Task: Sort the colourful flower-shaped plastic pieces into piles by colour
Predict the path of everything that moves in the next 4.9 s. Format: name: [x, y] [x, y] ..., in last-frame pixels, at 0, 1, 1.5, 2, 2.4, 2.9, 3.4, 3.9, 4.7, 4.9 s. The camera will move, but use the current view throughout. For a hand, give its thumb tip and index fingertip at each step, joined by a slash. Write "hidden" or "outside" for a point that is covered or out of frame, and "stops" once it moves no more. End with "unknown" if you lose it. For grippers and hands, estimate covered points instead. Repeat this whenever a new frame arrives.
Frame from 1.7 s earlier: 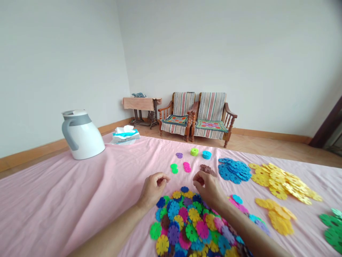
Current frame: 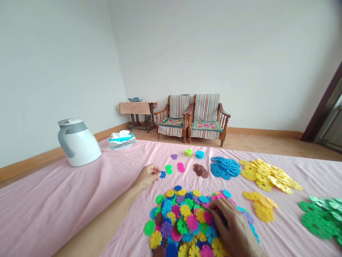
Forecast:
dark blue flower piece: [162, 174] [164, 160] stops
dark blue flower piece: [178, 188] [178, 188] [178, 187] [176, 182] [160, 162] stops
left hand: [162, 175]/[160, 173] [175, 178]/[175, 176] [177, 191]/[181, 190] [175, 183]/[176, 188] [159, 164]/[160, 161] [157, 166]/[161, 166] [157, 167]/[164, 168] [177, 181]/[184, 183] outside/[219, 237] outside/[219, 229]
right hand: [213, 210]/[210, 213] [213, 211]/[210, 214] [213, 211]/[210, 214] [213, 211]/[210, 215] [212, 210]/[210, 214] [213, 211]/[210, 214] [217, 209]/[214, 209] [222, 206]/[218, 203] [222, 208]/[223, 217] [222, 208]/[221, 214]

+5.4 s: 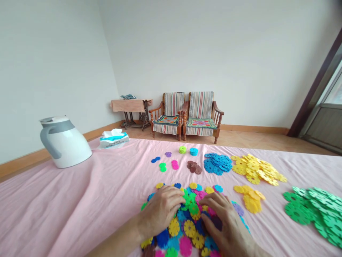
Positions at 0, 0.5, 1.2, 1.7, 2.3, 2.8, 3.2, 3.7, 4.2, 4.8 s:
yellow flower piece: [209, 190] [209, 190] [209, 192] [244, 180] hidden hidden hidden hidden hidden hidden
pink flower piece: hidden hidden hidden hidden hidden hidden hidden hidden [210, 214] [240, 190]
left hand: [183, 205]/[188, 206] [189, 230]/[191, 216] [192, 232]/[193, 222] [191, 230]/[193, 221] stops
right hand: [204, 214]/[199, 208] [214, 205]/[210, 203] [212, 195]/[206, 193] [246, 181]/[244, 181] [230, 196]/[231, 195] [232, 206]/[234, 207] [221, 210]/[221, 207] [207, 203]/[205, 200] [213, 208]/[210, 209] [239, 189]/[240, 193]

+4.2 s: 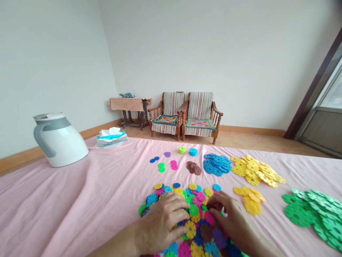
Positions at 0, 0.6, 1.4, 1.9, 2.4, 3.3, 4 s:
pink flower piece: [210, 216] [240, 192] [262, 214] stops
pink flower piece: hidden [218, 195] [218, 195] [239, 187] [256, 199] stops
yellow flower piece: hidden hidden hidden [220, 201] [220, 201] [222, 203] [259, 195]
right hand: [213, 210]/[210, 211] [239, 191]/[240, 195] [219, 199]/[214, 196] [241, 185]/[239, 188] [255, 190]/[257, 194] [223, 205]/[222, 203] [258, 197]/[259, 195]

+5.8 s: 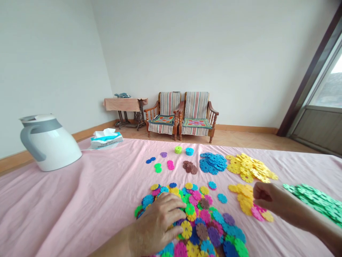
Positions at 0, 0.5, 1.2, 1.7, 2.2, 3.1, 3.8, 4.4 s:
pink flower piece: [258, 214] [258, 213] [229, 203] [209, 203] [187, 204] [171, 187] [172, 165] hidden
pink flower piece: [260, 208] [263, 208] [219, 194] [201, 197] [179, 201] [165, 185] [168, 163] hidden
left hand: [186, 231]/[190, 223] [186, 232]/[190, 224] [186, 232]/[190, 224] [180, 214]/[183, 194] [179, 200]/[182, 203] [169, 186]/[168, 189] [168, 165]/[169, 164] [207, 187]/[212, 183]
right hand: [257, 203]/[261, 204] [262, 212]/[262, 211] [221, 195]/[226, 200] [193, 202]/[193, 205] [189, 201]/[190, 197] [215, 199]/[214, 198] [225, 202]/[222, 199] [235, 195]/[232, 191]

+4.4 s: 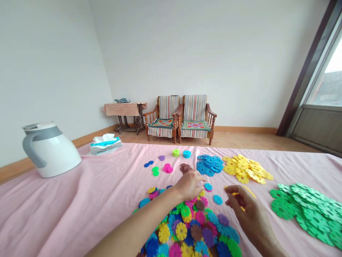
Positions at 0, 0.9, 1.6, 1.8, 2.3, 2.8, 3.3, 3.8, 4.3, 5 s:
pink flower piece: hidden [203, 193] [191, 174] [172, 168] hidden hidden hidden hidden hidden hidden
pink flower piece: hidden hidden [206, 202] [206, 202] [206, 202] [206, 202] [192, 185] [166, 167] hidden hidden
pink flower piece: hidden hidden hidden hidden hidden hidden hidden [191, 195] [191, 195] [178, 175]
left hand: [203, 188]/[207, 185] [198, 199]/[203, 196] [188, 173]/[190, 178] [171, 165]/[172, 169] [182, 177]/[184, 178] [208, 210]/[206, 203] [193, 187]/[197, 188] [167, 169]/[170, 167] [194, 202]/[196, 196] [176, 176]/[178, 176]
right hand: [229, 196]/[227, 193] [226, 198]/[224, 196] [223, 203]/[220, 200] [222, 202]/[219, 200] [222, 203]/[219, 200] [222, 203]/[220, 202] [221, 203]/[219, 201] [222, 204]/[218, 204] stops

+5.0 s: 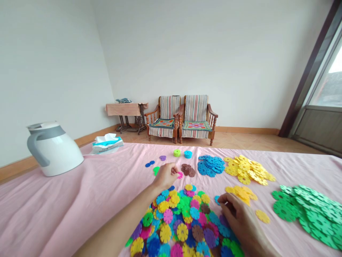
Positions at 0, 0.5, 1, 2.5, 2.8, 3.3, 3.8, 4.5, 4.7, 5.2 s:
pink flower piece: [180, 175] [169, 168] hidden hidden hidden hidden hidden hidden hidden hidden
yellow flower piece: [205, 198] [205, 198] [205, 198] [206, 200] [207, 199] [237, 193] hidden hidden hidden hidden
yellow flower piece: hidden hidden hidden [188, 188] [188, 188] [188, 188] [188, 188] [222, 184] [237, 191] hidden
left hand: [178, 177]/[179, 176] [182, 187]/[185, 187] [191, 194]/[194, 194] [176, 208]/[175, 213] [174, 203]/[173, 209] stops
right hand: [221, 205]/[219, 207] [221, 206]/[218, 207] [220, 206]/[218, 207] [209, 205]/[205, 203] [209, 201]/[208, 201] [236, 187]/[235, 191] [195, 190]/[191, 184] [224, 183]/[221, 185] [237, 187]/[236, 192] [197, 200]/[197, 199]

